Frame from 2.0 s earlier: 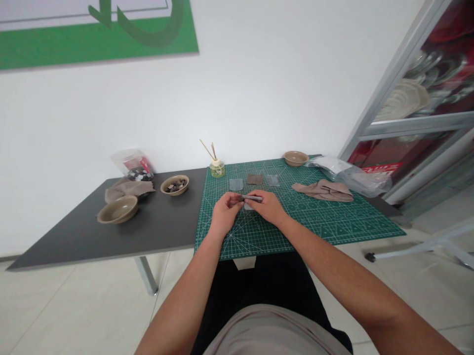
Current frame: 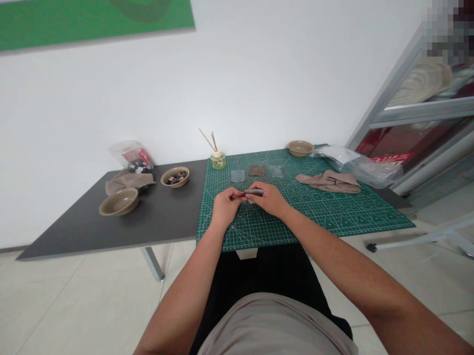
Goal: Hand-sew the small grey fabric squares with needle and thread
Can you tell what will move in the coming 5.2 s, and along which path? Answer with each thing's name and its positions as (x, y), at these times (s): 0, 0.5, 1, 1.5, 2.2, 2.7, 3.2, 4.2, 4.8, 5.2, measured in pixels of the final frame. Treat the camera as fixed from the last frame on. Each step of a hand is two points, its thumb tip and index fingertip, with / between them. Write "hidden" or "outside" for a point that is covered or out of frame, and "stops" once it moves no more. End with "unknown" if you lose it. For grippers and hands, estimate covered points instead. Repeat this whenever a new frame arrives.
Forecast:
small dark piece: (241, 194) (242, 194) (242, 194) (242, 194) (242, 193) (238, 188) (244, 192) (254, 194) stops
left hand: (246, 198)/(244, 198) (246, 198)/(244, 197) (245, 197)/(244, 196) (245, 197)/(244, 197) (244, 197)/(240, 190) (240, 191)/(238, 185) (244, 195)/(243, 197) (249, 202)/(248, 197) stops
right hand: (247, 195)/(249, 196) (249, 194)/(249, 195) (250, 193)/(247, 195) (247, 195)/(248, 195) (247, 195)/(248, 195) (249, 190)/(251, 178) (244, 195)/(244, 191) (250, 199)/(249, 197) stops

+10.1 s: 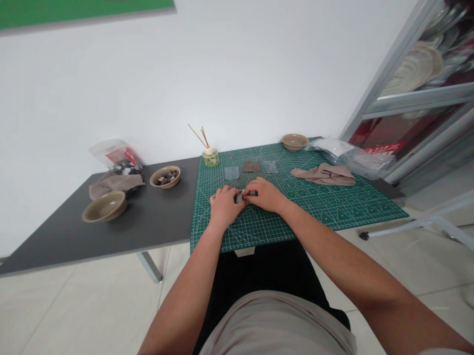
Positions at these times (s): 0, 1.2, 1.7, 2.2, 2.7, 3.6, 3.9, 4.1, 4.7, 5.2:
small dark piece: (250, 193) (251, 193) (252, 192) (252, 191) (249, 189) (253, 189) (251, 192) (252, 191) (252, 191) (256, 180)
right hand: (245, 198)/(246, 200) (246, 197)/(248, 199) (247, 197)/(250, 198) (248, 194)/(251, 195) (245, 193)/(246, 192) (248, 194)/(249, 195) (244, 198)/(246, 199) (247, 196)/(249, 196) (246, 196)/(248, 197) (253, 183)/(250, 176)

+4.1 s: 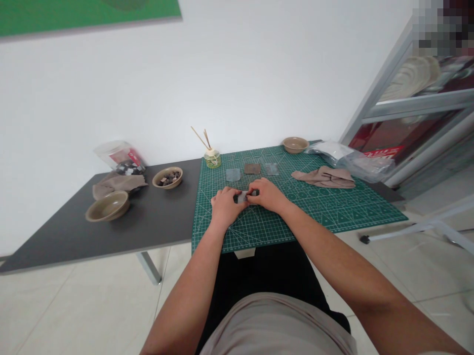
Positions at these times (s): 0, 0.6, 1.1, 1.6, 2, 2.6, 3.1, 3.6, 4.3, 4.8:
small grey square: (242, 197) (242, 198) (245, 197) (219, 185) (227, 201) (210, 177) stops
small dark piece: (253, 193) (253, 193) (257, 182) (258, 180) (259, 180) (258, 182) (255, 185) (226, 190) (223, 195) (224, 196)
left hand: (247, 201)/(242, 195) (247, 202)/(242, 195) (246, 203)/(246, 188) (223, 188)/(219, 185) (226, 204)/(227, 205) (208, 179)/(211, 178) (213, 183)/(212, 176) (227, 192)/(226, 192) (225, 201)/(227, 196) (226, 201)/(229, 194)
right hand: (248, 198)/(250, 198) (248, 198)/(249, 198) (254, 185)/(251, 178) (254, 183)/(252, 178) (254, 183)/(253, 178) (253, 184)/(252, 180) (251, 188)/(249, 185) (228, 187)/(230, 184) (202, 144)/(211, 131) (198, 134)/(202, 133)

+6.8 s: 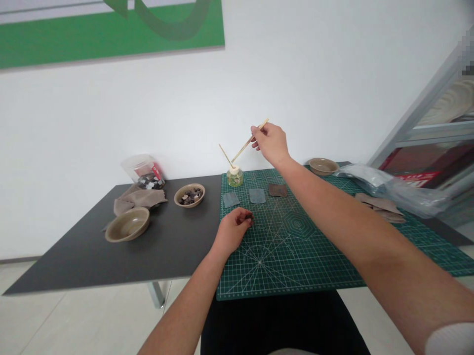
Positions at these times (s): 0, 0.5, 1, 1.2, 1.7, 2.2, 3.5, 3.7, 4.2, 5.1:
flat wooden stick: (250, 141) (288, 184) (278, 200) (278, 200) (280, 201) (283, 198) (280, 202) (278, 203) (288, 171) (236, 152)
left hand: (251, 220)/(252, 217) (252, 220)/(251, 212) (258, 222)/(253, 216) (258, 223)/(251, 216) (255, 217)/(249, 209) (249, 214)/(247, 206) (257, 219)/(253, 213) (256, 220)/(254, 214) stops
right hand: (251, 126)/(251, 136) (303, 170)/(301, 179) (291, 188)/(290, 194) (290, 190)/(289, 194) (289, 191)/(289, 195) (293, 188)/(293, 194) (290, 191)/(290, 196) (289, 190)/(290, 196) (298, 162)/(297, 167) (233, 144)/(235, 150)

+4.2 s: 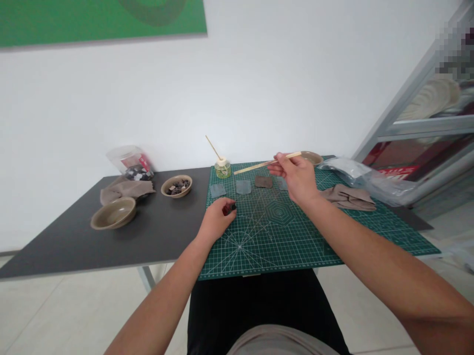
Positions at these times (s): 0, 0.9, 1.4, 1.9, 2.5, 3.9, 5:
flat wooden stick: (267, 163) (221, 145) (262, 165) (257, 148) (239, 138) (229, 137) (231, 135)
left hand: (235, 211)/(236, 205) (233, 213)/(238, 207) (232, 210)/(235, 204) (233, 209)/(235, 205) (234, 208)/(234, 204) (233, 210)/(235, 203) (221, 198)/(220, 197)
right hand: (276, 153)/(275, 159) (219, 137)/(221, 143) (272, 155)/(271, 161) (269, 134)/(267, 143) (244, 126)/(244, 134) (226, 123)/(229, 130) (230, 122)/(232, 129)

